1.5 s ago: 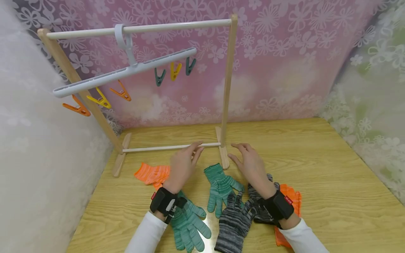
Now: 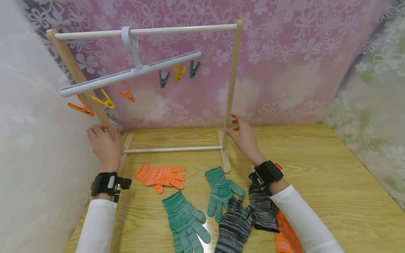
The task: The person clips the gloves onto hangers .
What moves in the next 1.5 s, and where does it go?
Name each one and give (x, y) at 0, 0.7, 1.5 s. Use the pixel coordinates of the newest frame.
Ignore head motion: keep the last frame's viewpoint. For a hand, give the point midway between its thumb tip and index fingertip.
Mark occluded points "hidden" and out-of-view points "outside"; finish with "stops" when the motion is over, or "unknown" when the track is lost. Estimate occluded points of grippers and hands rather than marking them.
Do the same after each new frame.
left hand: (114, 127) (109, 119) (112, 119)

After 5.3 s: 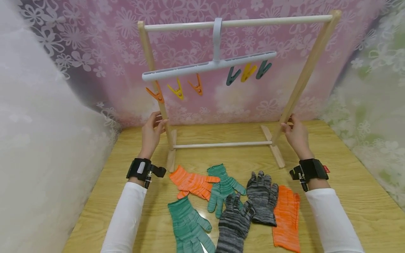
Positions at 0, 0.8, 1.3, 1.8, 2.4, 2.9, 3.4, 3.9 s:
left hand: (170, 116) (154, 125) (167, 159) (180, 191) (181, 206) (180, 210) (179, 206) (181, 196)
right hand: (286, 120) (293, 114) (261, 105) (195, 105) (166, 96) (159, 91) (154, 92) (154, 96)

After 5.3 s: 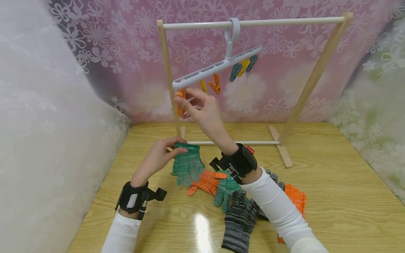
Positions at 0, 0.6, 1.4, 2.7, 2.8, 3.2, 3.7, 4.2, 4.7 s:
green knit glove: (188, 163) (189, 150) (185, 137) (189, 132) (189, 133) (189, 134) (191, 131) (195, 132) (201, 136)
left hand: (190, 147) (185, 132) (179, 118) (180, 112) (181, 111) (181, 110) (183, 111) (186, 115) (188, 117)
right hand: (180, 98) (182, 100) (182, 96) (183, 96) (184, 96) (185, 99) (188, 101) (190, 104) (216, 97)

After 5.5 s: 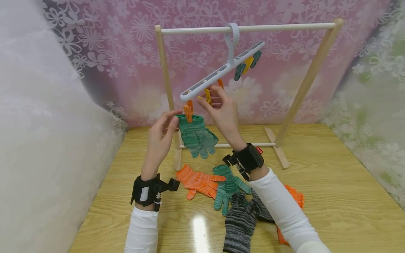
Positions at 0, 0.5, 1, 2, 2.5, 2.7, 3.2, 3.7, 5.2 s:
orange knit glove: (199, 181) (199, 181) (199, 181) (199, 181) (202, 180) (201, 180) (201, 180) (201, 177) (196, 154)
left hand: (182, 115) (178, 122) (182, 142) (185, 171) (185, 175) (184, 176) (182, 167) (191, 162) (193, 127)

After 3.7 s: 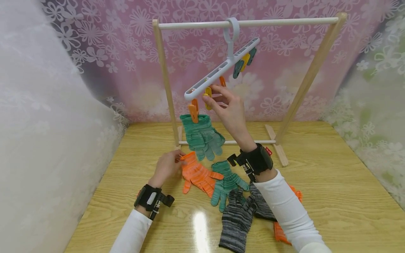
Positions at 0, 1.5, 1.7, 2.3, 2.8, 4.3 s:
orange knit glove: (199, 174) (193, 151) (194, 148) (210, 125) (213, 125) (221, 123)
left hand: (189, 159) (192, 124) (193, 124) (201, 118) (204, 110) (210, 101)
right hand: (210, 93) (210, 93) (210, 93) (210, 91) (211, 89) (218, 92)

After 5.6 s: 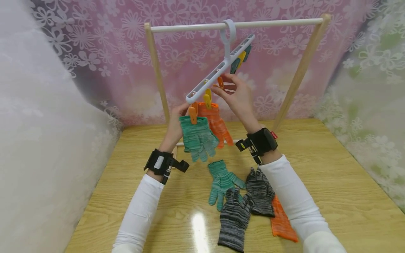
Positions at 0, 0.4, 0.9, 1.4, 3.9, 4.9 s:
green knit glove: (223, 181) (223, 181) (223, 181) (223, 181) (214, 149) (228, 113)
left hand: (200, 107) (196, 111) (197, 119) (207, 138) (204, 122) (213, 102)
right hand: (219, 83) (219, 82) (223, 82) (227, 82) stops

